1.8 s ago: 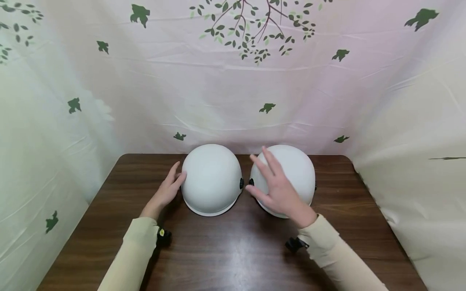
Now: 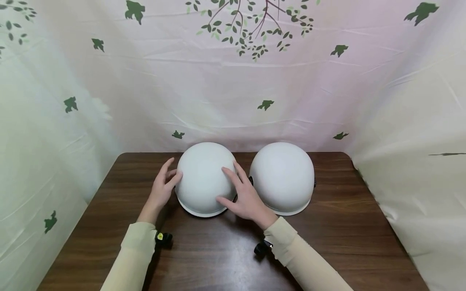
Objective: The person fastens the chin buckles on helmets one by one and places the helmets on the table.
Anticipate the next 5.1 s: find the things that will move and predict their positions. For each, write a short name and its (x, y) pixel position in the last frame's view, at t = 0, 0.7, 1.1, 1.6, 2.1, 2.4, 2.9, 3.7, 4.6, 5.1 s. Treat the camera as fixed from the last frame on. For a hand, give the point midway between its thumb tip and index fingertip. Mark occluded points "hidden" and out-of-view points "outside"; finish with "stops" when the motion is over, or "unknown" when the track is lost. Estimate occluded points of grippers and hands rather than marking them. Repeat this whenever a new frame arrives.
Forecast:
left hand: (179, 165) (185, 166) (186, 165) (186, 167) (189, 166) (190, 166) (190, 166) (196, 164) (208, 170) (215, 172)

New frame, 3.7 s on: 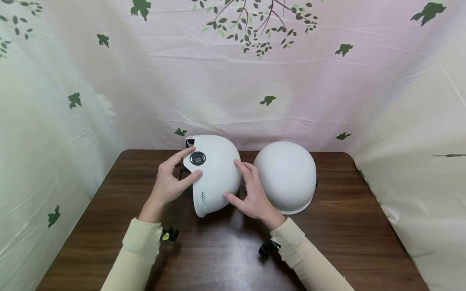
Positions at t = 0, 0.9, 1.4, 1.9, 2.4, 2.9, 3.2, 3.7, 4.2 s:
left hand: (199, 161) (211, 167) (218, 169) (224, 171) (231, 173) (216, 166) (199, 162) (177, 165) (177, 171)
right hand: (233, 178) (227, 181) (230, 180) (232, 177) (234, 176) (238, 176) (243, 176) (246, 178) (247, 177)

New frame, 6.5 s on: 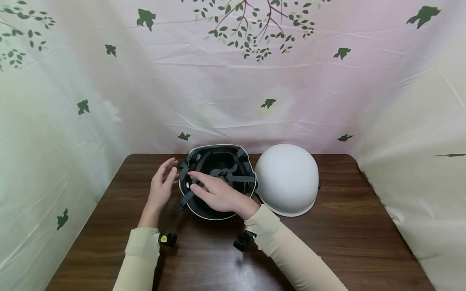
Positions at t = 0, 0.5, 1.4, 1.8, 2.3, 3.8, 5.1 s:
left hand: (176, 163) (178, 159) (180, 158) (181, 158) (177, 156) (190, 151) (208, 163)
right hand: (191, 180) (187, 183) (186, 188) (187, 190) (189, 189) (218, 178) (229, 170)

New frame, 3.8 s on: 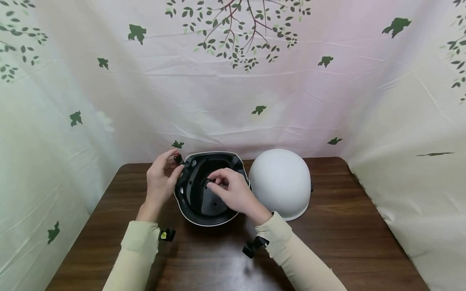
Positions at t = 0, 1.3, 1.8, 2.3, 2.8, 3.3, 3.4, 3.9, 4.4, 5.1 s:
left hand: (182, 158) (200, 169) (201, 169) (203, 170) (203, 170) stops
right hand: (211, 183) (221, 175) (223, 173) (223, 177) (220, 179) (220, 178) stops

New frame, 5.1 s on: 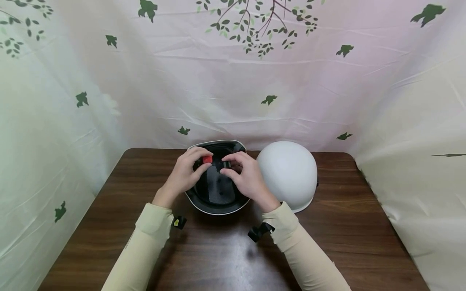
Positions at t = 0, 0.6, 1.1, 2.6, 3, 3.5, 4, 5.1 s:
right hand: (225, 166) (222, 163) (219, 160) (215, 163) stops

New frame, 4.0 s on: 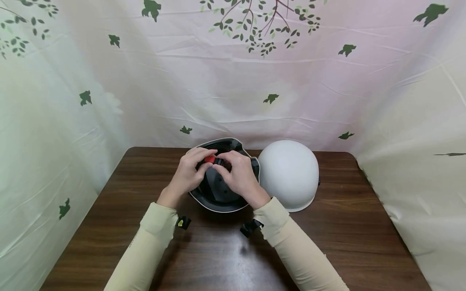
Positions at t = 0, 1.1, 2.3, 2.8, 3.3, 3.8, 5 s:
left hand: (217, 158) (218, 160) (217, 160) (217, 161) (202, 165) (192, 171) (186, 181)
right hand: (217, 162) (219, 163) (218, 163) (221, 163) (238, 159) (250, 161) (248, 168)

